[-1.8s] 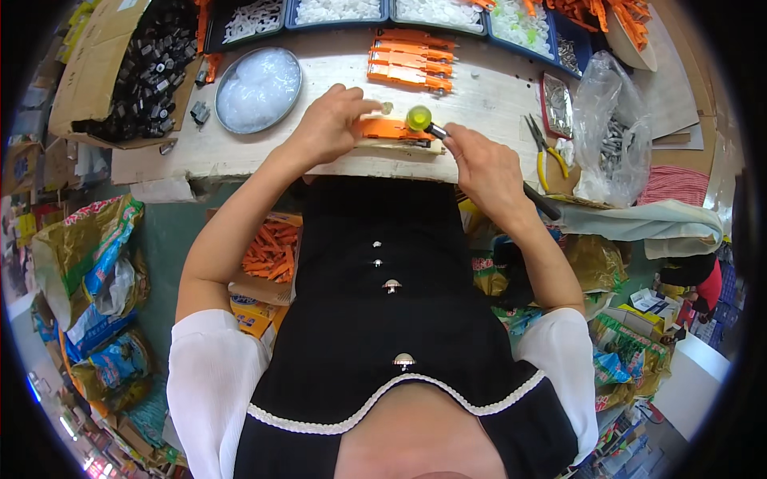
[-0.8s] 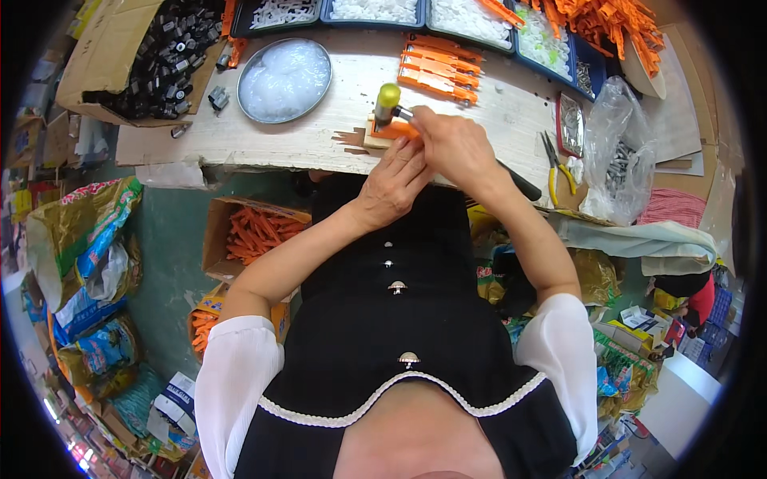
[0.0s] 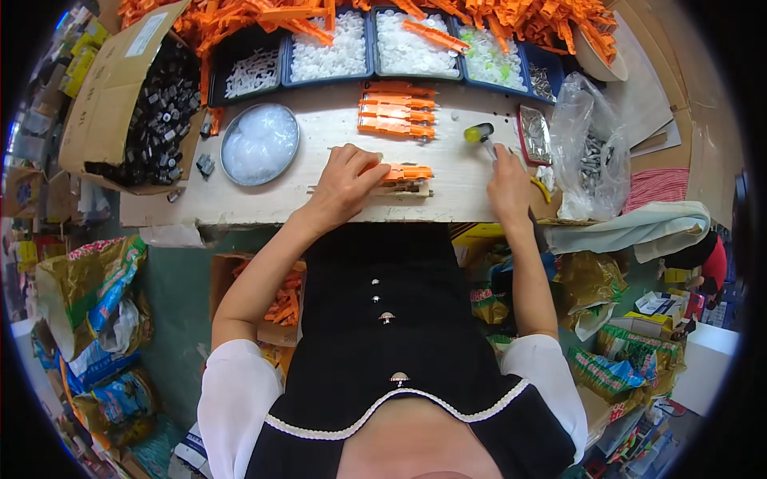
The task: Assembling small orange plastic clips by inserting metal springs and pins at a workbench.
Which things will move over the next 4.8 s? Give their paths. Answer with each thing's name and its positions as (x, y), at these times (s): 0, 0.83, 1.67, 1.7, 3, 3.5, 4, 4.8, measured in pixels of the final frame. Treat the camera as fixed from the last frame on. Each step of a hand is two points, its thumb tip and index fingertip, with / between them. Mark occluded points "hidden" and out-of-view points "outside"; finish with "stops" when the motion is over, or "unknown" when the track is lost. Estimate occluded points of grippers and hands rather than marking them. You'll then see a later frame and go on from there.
yellow-headed mallet with black grip: (503, 174) (484, 174) stops
assembled orange plastic clip: (399, 174) (398, 143) stops
left hand: (374, 178)/(386, 168) (364, 136)/(364, 127) (220, 181)/(219, 176) (218, 181)/(216, 177) (220, 168)/(216, 167) (241, 150)/(231, 149) (239, 154)/(238, 155) (235, 153)/(233, 155)
right hand: (496, 163)/(496, 147) (466, 74)/(465, 70) (457, 47)/(446, 32) (459, 54)/(447, 37) (379, 194)/(359, 167) (374, 190)/(357, 160) (376, 179)/(364, 158) (367, 191)/(351, 165)

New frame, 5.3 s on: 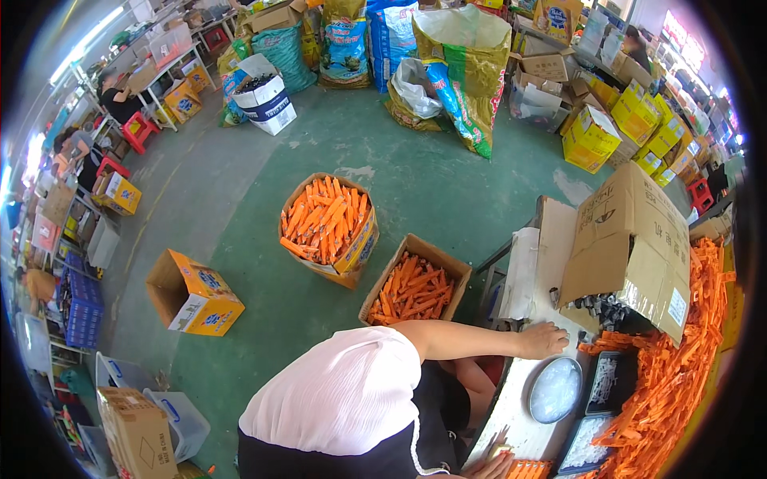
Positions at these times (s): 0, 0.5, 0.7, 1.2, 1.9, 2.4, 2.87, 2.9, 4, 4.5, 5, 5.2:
left hand: (557, 354)/(557, 347) (555, 354)/(552, 350) (554, 354)/(553, 350) (554, 350)/(554, 347) (555, 349)/(553, 346) (557, 344)/(558, 341) (557, 333)/(557, 329) (554, 324)/(555, 320) (501, 452)/(502, 447) stops
right hand: (488, 458)/(507, 456) (480, 461)/(508, 452) (485, 458)/(509, 452) (488, 457)/(509, 452) (487, 457)/(509, 453) (487, 461)/(508, 453) (487, 461)/(506, 452) (487, 458)/(507, 450) (498, 467)/(503, 465) stops

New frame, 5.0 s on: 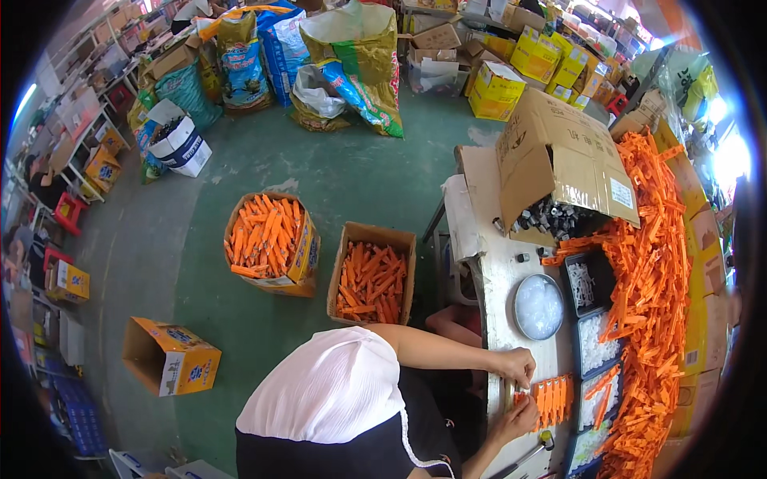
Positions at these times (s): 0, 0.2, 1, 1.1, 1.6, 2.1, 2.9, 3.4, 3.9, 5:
left hand: (524, 387)/(523, 383) (520, 386)/(519, 382) (522, 384)/(526, 381) (523, 383)/(528, 380) (525, 384)/(528, 378) (527, 384)/(529, 379) (526, 383)/(528, 378) (526, 380)/(528, 374) (512, 379)/(515, 376) (566, 352)/(569, 343)

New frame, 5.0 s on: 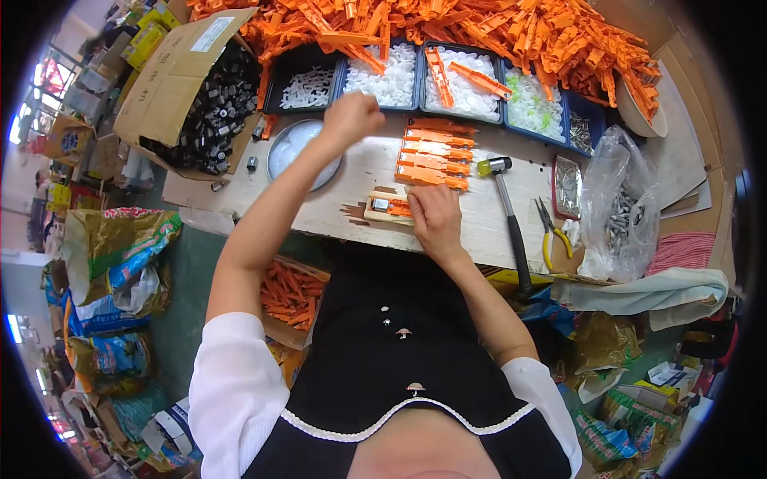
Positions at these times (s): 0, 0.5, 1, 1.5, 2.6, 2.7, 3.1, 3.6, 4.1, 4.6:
small white plastic piece: hidden hidden hidden (453, 145) (431, 202) (423, 205) (415, 208) (410, 215) (408, 227) (411, 234)
left hand: (380, 122)/(372, 115) (371, 90)/(367, 80) (373, 80)/(375, 71) (453, 142)/(457, 137) (429, 199)/(434, 187) (421, 198)/(425, 189) (408, 204)/(412, 196) (400, 202)/(406, 195) (406, 212)/(409, 209) (406, 220)/(407, 214)
right hand: (412, 199)/(414, 194) (487, 199)/(487, 195) (567, 202)/(568, 199) (559, 180)/(559, 177) (447, 211)/(447, 204) (435, 217)/(435, 211) (418, 216)/(419, 213) (417, 218)/(420, 213) (417, 225)/(418, 223) (416, 231)/(419, 231)

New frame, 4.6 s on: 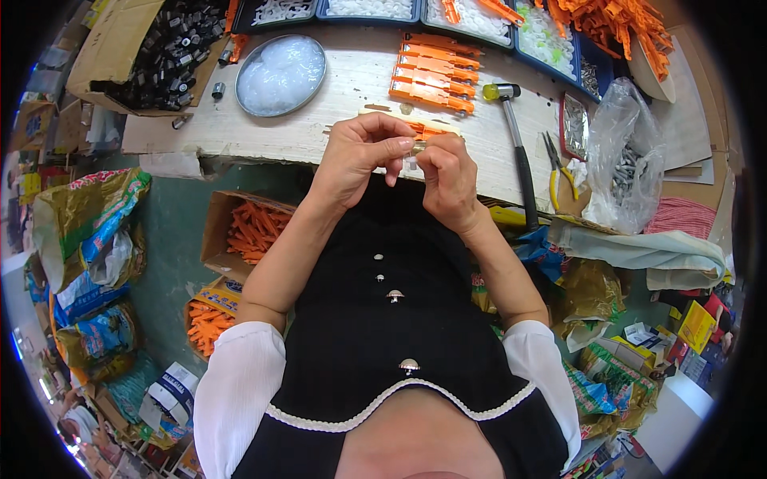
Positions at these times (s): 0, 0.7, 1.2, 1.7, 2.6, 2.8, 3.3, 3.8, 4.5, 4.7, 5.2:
small white plastic piece: (413, 159) (410, 160) (405, 150) (400, 145) (388, 125) (393, 125) hidden hidden hidden hidden hidden
small metal spring: hidden (417, 145) (410, 142) (402, 140) hidden hidden hidden hidden hidden hidden hidden
small white plastic piece: hidden hidden hidden hidden hidden hidden hidden hidden (505, 105) (494, 133) (464, 129)
left hand: (409, 141)/(410, 135) (410, 148)/(409, 143) (400, 148)/(404, 137) (401, 151)/(406, 130) (382, 129)/(388, 117) (388, 130)/(386, 122) (431, 84)/(426, 73) (462, 14)/(458, 14) (503, 101)/(505, 101) (490, 133)/(496, 128) (458, 129)/(465, 130)
right hand: (419, 156)/(425, 155) (417, 160)/(420, 156) (412, 144)/(414, 138) (407, 147)/(410, 140) (405, 130)/(401, 122) (410, 127)/(408, 115) (573, 135)/(572, 132) (572, 143)/(574, 138) (579, 129)/(577, 121) (549, 119)/(546, 117) (477, 136)/(475, 128)

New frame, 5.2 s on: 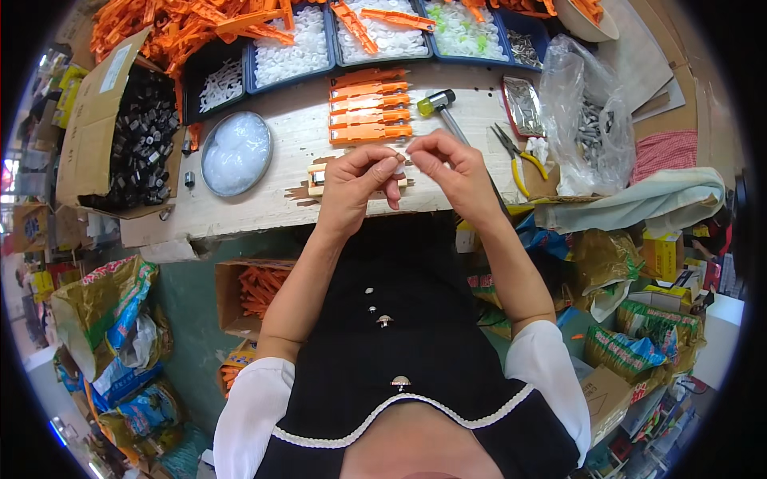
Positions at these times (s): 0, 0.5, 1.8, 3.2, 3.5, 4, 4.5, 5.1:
small white plastic piece: (399, 158) (376, 181) (381, 181) (371, 187) (367, 187) (359, 198) (352, 194) hidden
small metal spring: (406, 152) hidden (374, 187) hidden (371, 187) (362, 186) hidden hidden
left hand: (392, 161)/(402, 159) (365, 182)/(372, 173) (362, 193)/(361, 190) (363, 186)/(366, 178) (355, 193)/(362, 179) (351, 201)/(360, 189) (347, 199)/(353, 192) (331, 168)/(330, 164)
right hand: (412, 161)/(410, 153) (388, 184)/(389, 176) (391, 185)/(391, 181) (377, 188)/(375, 182) (379, 180)/(379, 179) (367, 180)/(371, 184) (356, 192)/(362, 193) (363, 174)/(361, 169)

